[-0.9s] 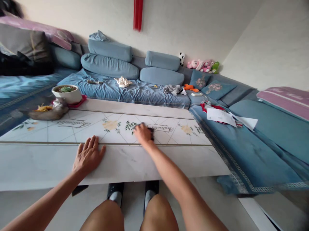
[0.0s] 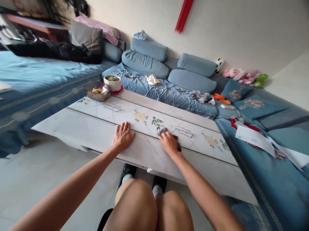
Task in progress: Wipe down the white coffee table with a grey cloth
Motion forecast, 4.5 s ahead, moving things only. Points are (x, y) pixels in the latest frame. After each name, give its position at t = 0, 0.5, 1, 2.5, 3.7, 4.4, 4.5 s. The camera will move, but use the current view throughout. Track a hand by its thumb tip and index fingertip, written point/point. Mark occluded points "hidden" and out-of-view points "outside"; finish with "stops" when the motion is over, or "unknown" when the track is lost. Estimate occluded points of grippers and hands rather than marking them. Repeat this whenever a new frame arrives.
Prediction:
dark grey cloth: (171, 139) (149, 138) (156, 133) (152, 127) (171, 145) (126, 125) (127, 128)
left hand: (133, 132)/(130, 124) (131, 131)/(131, 124) (126, 130)/(130, 125) (127, 129)/(132, 127) (122, 132)/(128, 125) (118, 123)/(116, 117) (117, 123)/(116, 118)
right hand: (161, 138)/(162, 137) (137, 138)/(139, 137) (149, 136)/(149, 136) (148, 130)/(146, 124) (167, 150)/(165, 142) (119, 129)/(118, 123) (120, 134)/(119, 126)

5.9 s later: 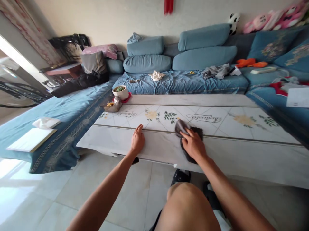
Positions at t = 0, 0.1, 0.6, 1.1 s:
dark grey cloth: (190, 137) (196, 136) (156, 138) (214, 141)
left hand: (140, 134)/(144, 125) (140, 134)/(144, 125) (156, 137)/(153, 123) (224, 146)/(226, 136)
right hand: (184, 137)/(179, 132) (188, 135)/(186, 129) (155, 145)/(147, 136) outside/(298, 190)

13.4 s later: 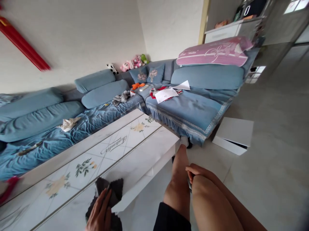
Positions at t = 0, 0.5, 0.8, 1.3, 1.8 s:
dark grey cloth: (106, 200) (167, 148) (173, 143) (126, 185) (152, 138)
left hand: (108, 206)/(110, 189) (170, 144)/(170, 137) (177, 137)/(178, 132) (128, 178)/(133, 167) (156, 133)/(155, 128)

